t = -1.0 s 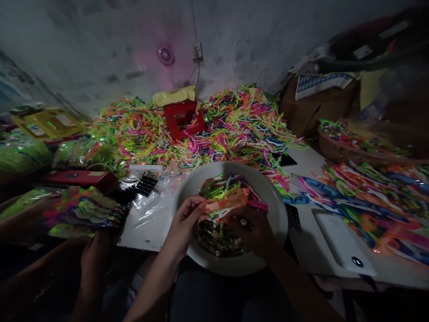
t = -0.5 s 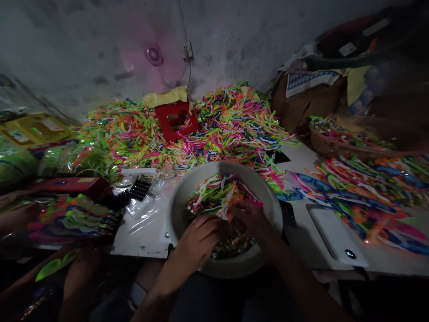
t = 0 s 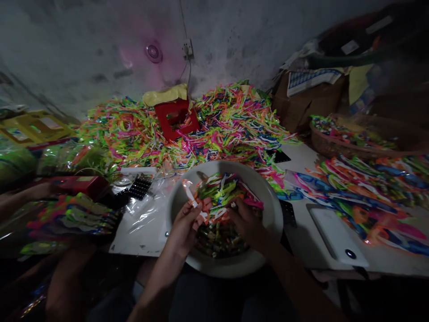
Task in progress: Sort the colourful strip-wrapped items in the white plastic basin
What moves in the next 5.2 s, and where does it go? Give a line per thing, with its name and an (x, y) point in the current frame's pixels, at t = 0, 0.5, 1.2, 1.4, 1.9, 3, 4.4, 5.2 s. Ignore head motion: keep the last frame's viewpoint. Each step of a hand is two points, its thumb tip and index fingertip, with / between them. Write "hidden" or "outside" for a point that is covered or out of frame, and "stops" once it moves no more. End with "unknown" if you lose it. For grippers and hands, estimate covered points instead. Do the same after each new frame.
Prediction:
left hand: (206, 205)/(207, 199) (201, 205)/(201, 196) (204, 206)/(202, 201) (205, 206)/(203, 201) (209, 208)/(205, 205) (209, 210)/(206, 208) unknown
right hand: (226, 211)/(227, 211) (218, 222)/(216, 223) (218, 221)/(217, 219) (219, 221)/(217, 221) (220, 222)/(217, 225) (220, 221)/(216, 219) (228, 215)/(222, 208) (220, 218)/(219, 217)

